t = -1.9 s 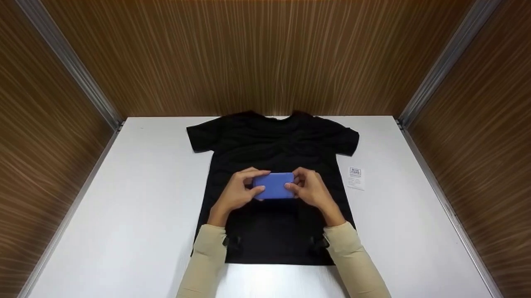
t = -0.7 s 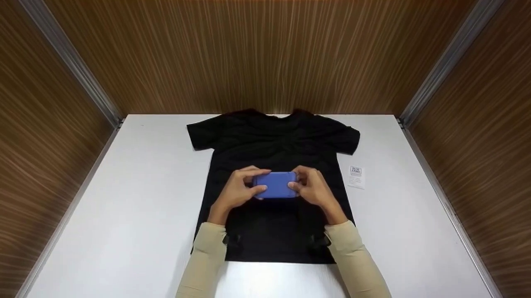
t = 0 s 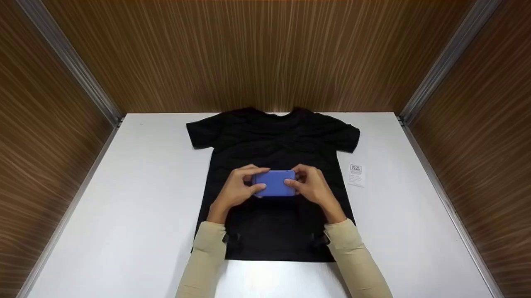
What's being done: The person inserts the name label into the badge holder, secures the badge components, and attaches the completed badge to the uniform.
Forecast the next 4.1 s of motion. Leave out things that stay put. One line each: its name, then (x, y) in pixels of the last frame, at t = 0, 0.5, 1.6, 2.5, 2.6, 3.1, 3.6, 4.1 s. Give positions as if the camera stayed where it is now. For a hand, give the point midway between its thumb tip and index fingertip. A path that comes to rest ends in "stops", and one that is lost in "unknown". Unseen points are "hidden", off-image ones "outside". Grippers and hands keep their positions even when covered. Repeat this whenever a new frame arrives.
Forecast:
blue badge holder back cover: (275, 183) (276, 183) (278, 184) (280, 181) (280, 181) (282, 180) stops
left hand: (273, 176) (269, 176) (267, 175) (265, 173) (264, 173) stops
right hand: (291, 177) (293, 179) (293, 177) (296, 175) (296, 175) (297, 170) stops

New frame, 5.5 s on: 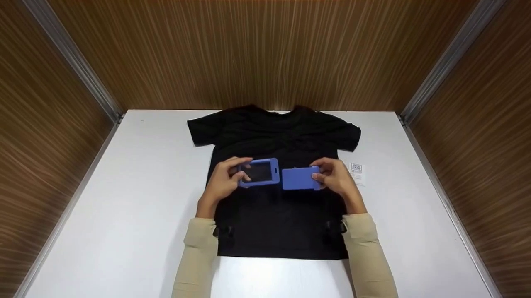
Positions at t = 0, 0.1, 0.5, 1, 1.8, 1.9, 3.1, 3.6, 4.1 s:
blue badge holder back cover: (303, 178) (303, 179) (304, 184) (305, 188) stops
right hand: (316, 170) (315, 171) (317, 177) (317, 180) (319, 183) (319, 184) (333, 175) (341, 171) (361, 165)

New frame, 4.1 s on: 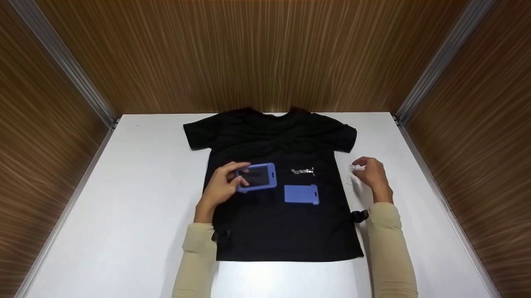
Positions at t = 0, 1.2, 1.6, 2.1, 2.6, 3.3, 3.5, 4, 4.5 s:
white printed name label: (354, 174) (354, 174) (354, 174) (354, 174) (352, 174) (354, 171) (357, 168) (345, 163) (331, 165)
right hand: (358, 166) (366, 170) (363, 166) (364, 169) (361, 167) (367, 162) (368, 157) (359, 151) (346, 157)

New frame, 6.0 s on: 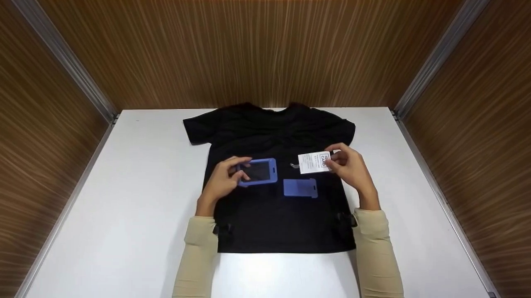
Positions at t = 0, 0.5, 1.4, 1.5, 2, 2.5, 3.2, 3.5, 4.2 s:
blue badge holder frame with window: (256, 172) (257, 172) (260, 172) (260, 172) (263, 173) (265, 174) (266, 175) (268, 175) (271, 177)
white printed name label: (314, 162) (311, 162) (299, 166) (297, 166) (289, 169) (284, 171) (279, 174) (278, 174) (274, 176)
left hand: (251, 165) (252, 164) (253, 164) (254, 164) (257, 166) (260, 167) (262, 168) (263, 168) (266, 169)
right hand: (330, 156) (326, 156) (314, 158) (313, 159) (304, 162) (301, 165) (295, 168) (293, 168) (290, 170)

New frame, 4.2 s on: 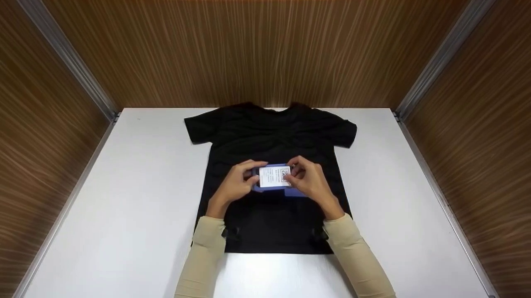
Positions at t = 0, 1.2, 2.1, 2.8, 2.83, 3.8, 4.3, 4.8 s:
blue badge holder back cover: (298, 191) (298, 191) (298, 191) (302, 188) (302, 188) (302, 189) (302, 187) (304, 180)
white printed name label: (275, 176) (267, 175) stops
right hand: (291, 170) (299, 168) (311, 182) (313, 184) (313, 184) (314, 183) (314, 181) (311, 172)

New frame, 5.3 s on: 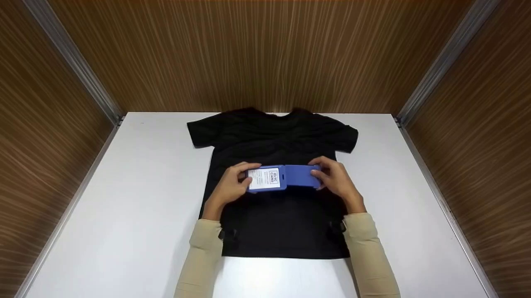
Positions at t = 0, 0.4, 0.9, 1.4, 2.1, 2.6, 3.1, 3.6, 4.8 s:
blue badge holder back cover: (304, 176) (306, 176) (308, 170) (304, 171) (297, 174) (298, 174) (296, 176) (292, 178) (285, 182)
right hand: (314, 167) (318, 165) (321, 159) (319, 159) (312, 163) (312, 163) (310, 164) (305, 166) (297, 170)

